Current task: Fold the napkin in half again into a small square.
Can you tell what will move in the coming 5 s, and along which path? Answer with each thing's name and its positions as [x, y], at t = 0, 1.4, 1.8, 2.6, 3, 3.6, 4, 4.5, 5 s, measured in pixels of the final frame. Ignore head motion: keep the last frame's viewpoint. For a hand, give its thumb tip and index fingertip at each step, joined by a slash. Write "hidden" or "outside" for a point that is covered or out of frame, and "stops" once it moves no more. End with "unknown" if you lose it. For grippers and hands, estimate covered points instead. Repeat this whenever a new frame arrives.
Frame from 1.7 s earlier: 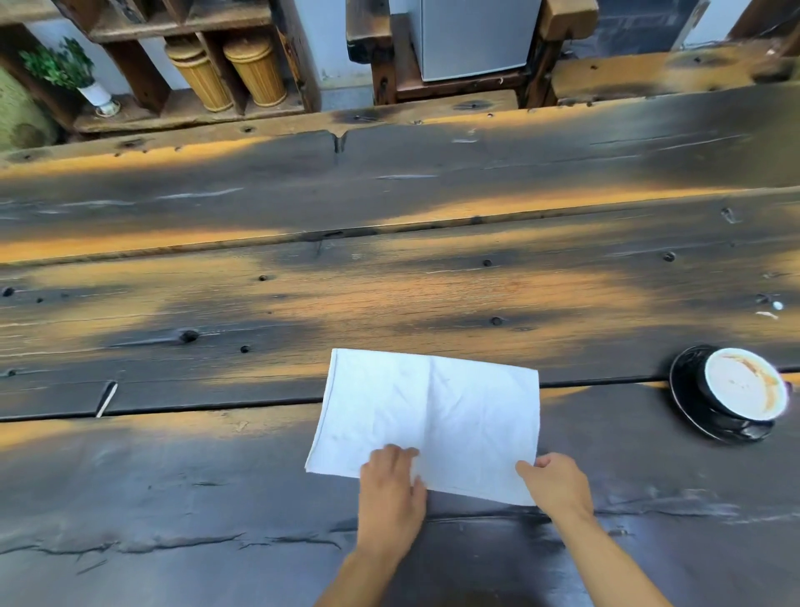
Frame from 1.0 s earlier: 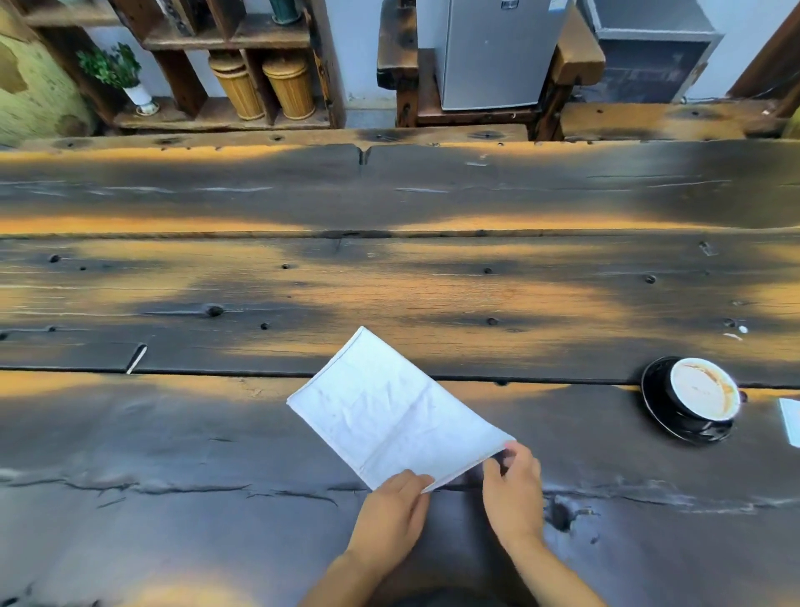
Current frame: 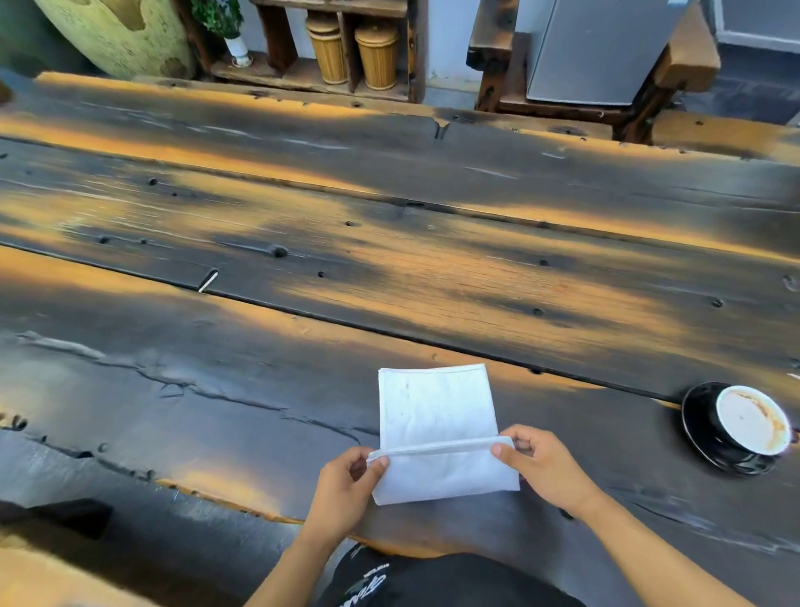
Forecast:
white cloth napkin: [441, 436] [433, 404] [436, 413] [437, 414] stops
left hand: [384, 456]/[384, 470] [395, 386]/[387, 370] [394, 405]/[388, 375] [398, 404]/[389, 372] [398, 403]/[390, 371] [398, 404]/[391, 371] [395, 436]/[386, 405] stops
right hand: [494, 445]/[494, 451] [433, 372]/[432, 360] [401, 390]/[402, 367] [455, 378]/[474, 349] [402, 398]/[410, 367] [412, 403]/[424, 372] [401, 416]/[409, 382] [474, 411]/[489, 380] [422, 436]/[431, 401]

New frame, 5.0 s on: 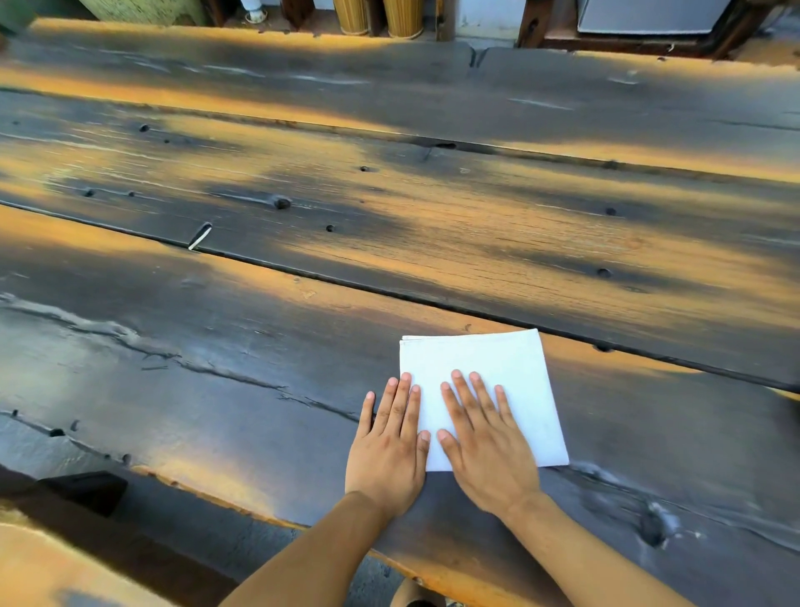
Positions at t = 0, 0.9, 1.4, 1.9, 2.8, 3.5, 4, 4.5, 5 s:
white cloth napkin: [479, 400] [475, 402] [473, 403] [476, 407] [486, 406] [491, 377] [487, 375] [490, 370] [489, 381]
left hand: [421, 428]/[408, 387] [429, 487]/[420, 429] [448, 449]/[443, 402] [405, 400]/[395, 360] [416, 444]/[411, 442] [419, 337]/[413, 355] [426, 357]/[417, 343] [449, 369]/[442, 336] [441, 381]/[429, 343]
right hand: [451, 428]/[462, 384] [515, 488]/[525, 433] [494, 438]/[498, 393] [521, 419]/[536, 380] [558, 493]/[548, 484] [566, 363]/[564, 371] [558, 354]/[564, 366] [488, 364]/[491, 341] [466, 380]/[477, 343]

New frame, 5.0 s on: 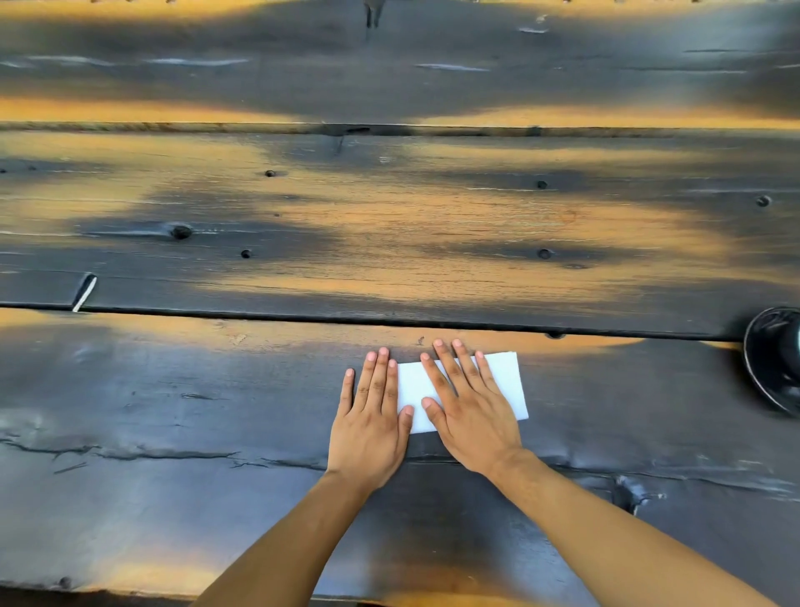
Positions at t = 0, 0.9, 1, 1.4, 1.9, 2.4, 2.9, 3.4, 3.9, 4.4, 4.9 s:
white cloth napkin: [452, 393] [455, 392] [455, 393] [450, 391] [456, 391] [453, 394] [473, 395] [477, 410] [456, 421] [454, 405] [451, 379]
left hand: [404, 405]/[385, 364] [407, 403]/[388, 360] [408, 402]/[389, 359] [406, 403]/[383, 359] [413, 404]/[389, 355] [427, 420]/[404, 369] [491, 450]/[495, 446] [460, 458]/[459, 450] [429, 445]/[436, 441] [432, 441]/[434, 430] [427, 359]/[414, 382]
right hand: [430, 398]/[433, 354] [489, 377]/[515, 334] [464, 380]/[480, 334] [447, 395]/[458, 346] [480, 381]/[493, 336] [501, 382]/[503, 342] [528, 437]/[533, 411] [511, 492]/[491, 455] [478, 503]/[468, 440] [484, 447]/[478, 427] [477, 365]/[484, 382]

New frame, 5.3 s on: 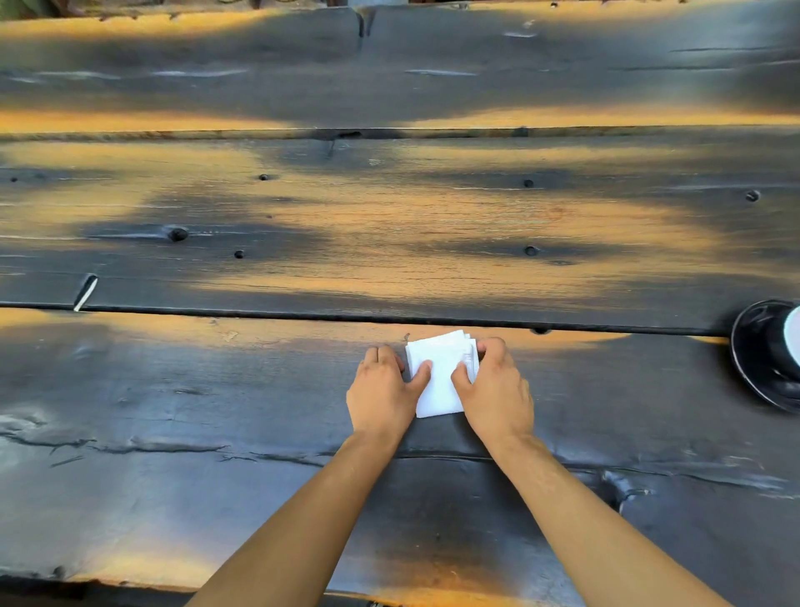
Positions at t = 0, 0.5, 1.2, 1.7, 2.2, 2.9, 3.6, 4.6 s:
white cloth napkin: [441, 373] [446, 374] [444, 370] [447, 372] [448, 375] [447, 378] [546, 443] [681, 353]
left hand: [424, 360]/[397, 372] [356, 360]/[334, 324] [355, 362]/[334, 324] [355, 361]/[334, 326] [354, 361]/[334, 326] [418, 382]/[414, 393] [508, 433]/[508, 439] [641, 358]/[647, 346]
right hand: [463, 364]/[480, 351] [425, 352]/[436, 313] [395, 358]/[409, 312] [416, 356]/[428, 311] [416, 360]/[428, 316] [460, 389]/[474, 390] [572, 454]/[586, 469] [714, 371]/[723, 381]

